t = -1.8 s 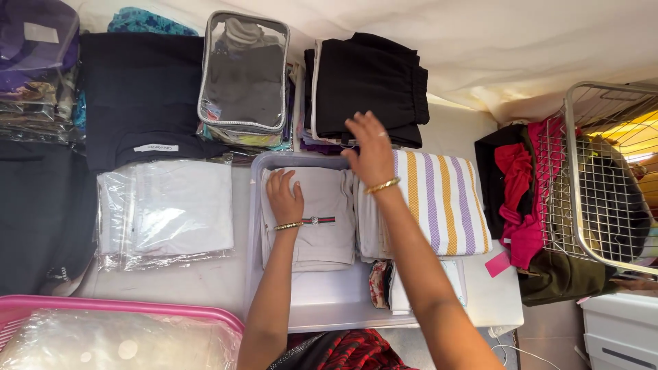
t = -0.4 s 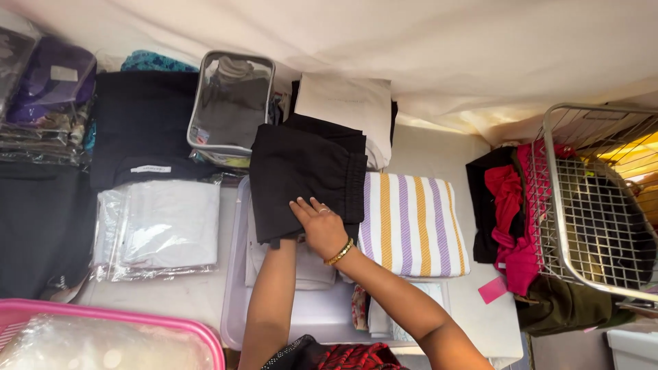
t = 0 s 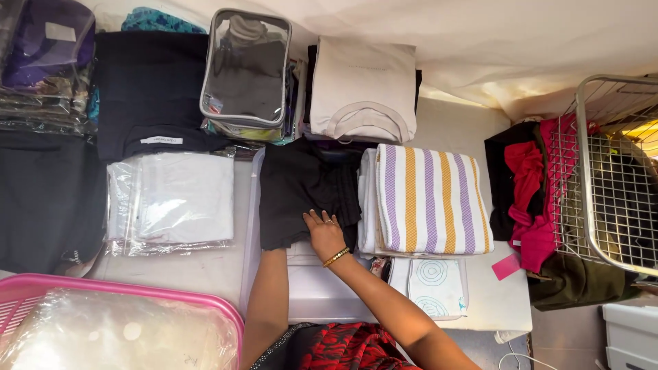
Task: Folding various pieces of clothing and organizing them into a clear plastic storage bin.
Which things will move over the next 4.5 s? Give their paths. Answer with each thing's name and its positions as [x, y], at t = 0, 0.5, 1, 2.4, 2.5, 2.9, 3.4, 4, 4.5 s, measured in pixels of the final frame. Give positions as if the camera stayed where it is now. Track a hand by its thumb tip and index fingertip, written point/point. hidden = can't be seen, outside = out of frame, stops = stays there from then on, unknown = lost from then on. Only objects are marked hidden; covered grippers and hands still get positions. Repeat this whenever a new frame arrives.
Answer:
black elastic-waist shorts: [306, 193] [308, 204] [310, 211] [333, 204] stops
left hand: [277, 184]/[283, 172] [283, 201]/[262, 167] [283, 200]/[288, 181] [380, 142]/[397, 102] [374, 125]/[400, 101] [380, 117]/[397, 99] [339, 118]/[356, 98] [311, 80]/[313, 83] [364, 114]/[359, 86]
right hand: [314, 229]/[305, 211] [337, 237]/[320, 216] [322, 244]/[317, 222] [411, 108]/[432, 98] [409, 104]/[430, 95] [414, 85]/[430, 81] [411, 98]/[418, 83] [407, 102]/[404, 86] [401, 87]/[401, 73]

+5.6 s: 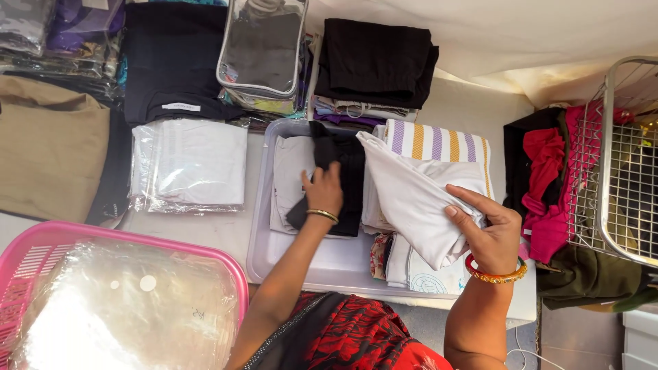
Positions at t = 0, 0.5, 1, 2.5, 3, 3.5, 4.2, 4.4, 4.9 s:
black elastic-waist shorts: [339, 175] [323, 181] [317, 185] [319, 184] [316, 184] [312, 186] [308, 240] stops
off-white T-shirt: [424, 200] [420, 201] [410, 197] [382, 201] [381, 200] [379, 200] [337, 192] [327, 177] [330, 177]
left hand: [333, 179]/[335, 165] [287, 189]/[275, 170] [285, 218]/[271, 226] [320, 215]/[314, 214] [316, 214]/[297, 209] [300, 218]/[288, 227] [290, 204]/[297, 191] [272, 195]/[295, 182] [318, 208]/[300, 165]
right hand: [447, 210]/[452, 189] [448, 210]/[456, 188] [439, 206]/[445, 183] [418, 202]/[421, 180] [415, 201]/[417, 179] [406, 207]/[406, 184] [357, 212]/[357, 190] [330, 224]/[344, 194] [354, 217]/[356, 196]

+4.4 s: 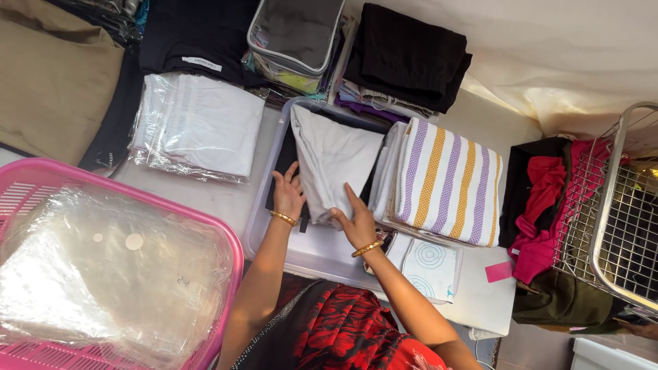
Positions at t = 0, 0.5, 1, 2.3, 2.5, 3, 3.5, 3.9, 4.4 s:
off-white T-shirt: [333, 162] [335, 163] [330, 168] [326, 209] stops
black folded garment: [409, 57] [409, 57] [409, 57] [409, 57] [409, 57] [417, 47] [425, 34] [373, 80] [328, 151]
left hand: [274, 172]/[298, 163] [318, 192]/[307, 146] [296, 189]/[290, 160] [336, 129]/[332, 111] [352, 105]/[361, 90] [366, 75]/[398, 53] [376, 9]/[405, 4] [316, 44]/[355, 29] [280, 170]/[299, 166]
right hand: [330, 210]/[348, 182] [352, 207]/[358, 186] [340, 204]/[359, 178] [340, 169]/[348, 136] [436, 96]/[441, 59] [446, 92]/[430, 63] [482, 40]/[478, 14] [432, 83]/[429, 57] [354, 199]/[342, 183]

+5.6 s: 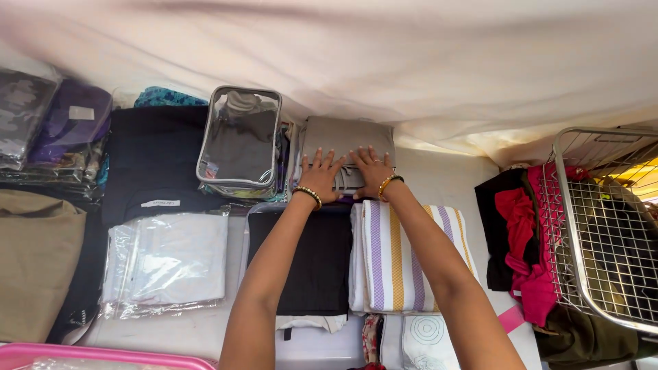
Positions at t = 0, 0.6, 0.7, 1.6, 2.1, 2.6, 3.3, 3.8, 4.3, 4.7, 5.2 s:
taupe drawstring shorts: [347, 150] [361, 126] [361, 124] [311, 185] [310, 236] [308, 231] stops
blue floral garment: [334, 178] [334, 178] [334, 178] [334, 178] [334, 178] [334, 178] [349, 129] [354, 121] [351, 106] [350, 105] [359, 83]
purple T-shirt: [336, 187] [336, 187] [336, 187] [336, 187] [336, 187] [336, 187] [336, 187] [324, 123] [342, 125] [343, 125] [358, 112]
dark brown folded garment: hidden hidden hidden hidden hidden hidden hidden [328, 161] [327, 155] [330, 154] [341, 147]
left hand: [338, 196]/[344, 157] [340, 147]/[347, 141] [341, 138]/[350, 123] [278, 184]/[295, 180] [277, 230]/[274, 216] [291, 239]/[281, 213] [314, 153]/[297, 154] [316, 128]/[322, 125] [312, 145]/[307, 149] [314, 143]/[298, 141] [331, 126]/[326, 121]
right hand: [356, 198]/[350, 150] [360, 165]/[348, 135] [360, 156]/[350, 134] [319, 229]/[303, 212] [325, 284]/[304, 262] [306, 237]/[317, 209] [341, 167]/[330, 126] [333, 146]/[349, 143] [361, 128]/[363, 126] [360, 129]/[359, 127] [374, 108]/[372, 94]

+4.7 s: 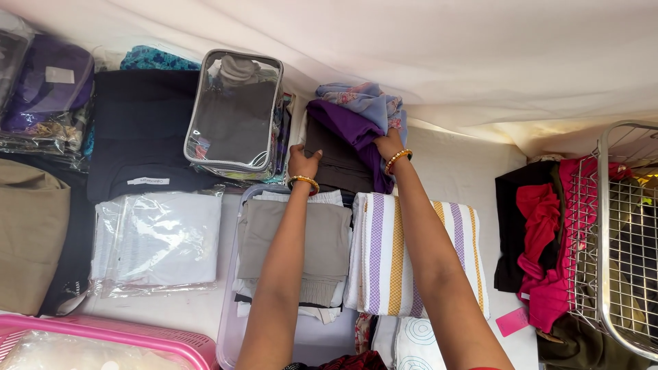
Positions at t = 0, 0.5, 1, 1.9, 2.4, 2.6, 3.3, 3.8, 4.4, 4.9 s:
blue floral garment: [365, 104] [377, 85] [448, 94] [298, 260] [254, 226] [284, 263] [328, 318] outside stops
purple T-shirt: [355, 132] [373, 122] [391, 122] [298, 286] [285, 224] [281, 215] [300, 243] [298, 257] stops
dark brown folded garment: [337, 164] [349, 159] [294, 246] [296, 301] outside outside hidden hidden hidden hidden
left hand: [320, 151]/[301, 146] [340, 135]/[335, 126] [266, 252]/[260, 234] [240, 244]/[259, 226] [228, 267]/[207, 206] [316, 231]/[300, 184] [283, 311]/[306, 265] [293, 305]/[293, 299] [304, 306]/[309, 291] [270, 316]/[272, 317]
right hand: [374, 138]/[372, 135] [392, 119]/[392, 101] [427, 110]/[419, 82] [302, 273]/[284, 249] [324, 211]/[313, 192] [336, 219]/[326, 211] [333, 232]/[353, 215] [299, 314]/[294, 289] [321, 301]/[309, 301] [316, 301]/[304, 295]

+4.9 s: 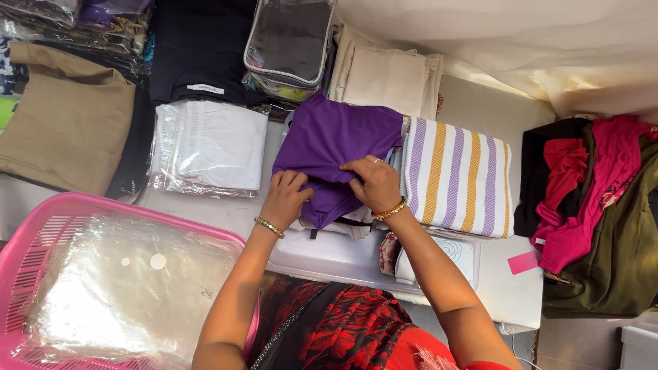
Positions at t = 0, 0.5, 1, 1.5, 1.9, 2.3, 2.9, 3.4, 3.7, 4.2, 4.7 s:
purple T-shirt: [337, 154] [337, 153] [338, 147] [340, 149] [338, 150] [337, 148] [334, 142] [357, 151] [350, 205] [340, 165] [341, 162]
left hand: [306, 196]/[309, 195] [326, 189]/[332, 186] [314, 189]/[319, 183] [289, 176]/[285, 161] [275, 191]/[285, 180] [353, 207]/[368, 171] [336, 185]/[344, 170] [267, 182]/[292, 165] [278, 177]/[288, 145] [305, 119]/[308, 100] [326, 140]/[334, 134]
right hand: [353, 178]/[344, 168] [355, 167]/[346, 158] [355, 192]/[348, 187] [363, 194]/[358, 189] [371, 204]/[360, 197] [378, 126]/[396, 100] [387, 118]/[398, 112] [420, 142]/[415, 124] [452, 170]/[454, 162] [391, 128]/[397, 123] [354, 152]/[361, 127]

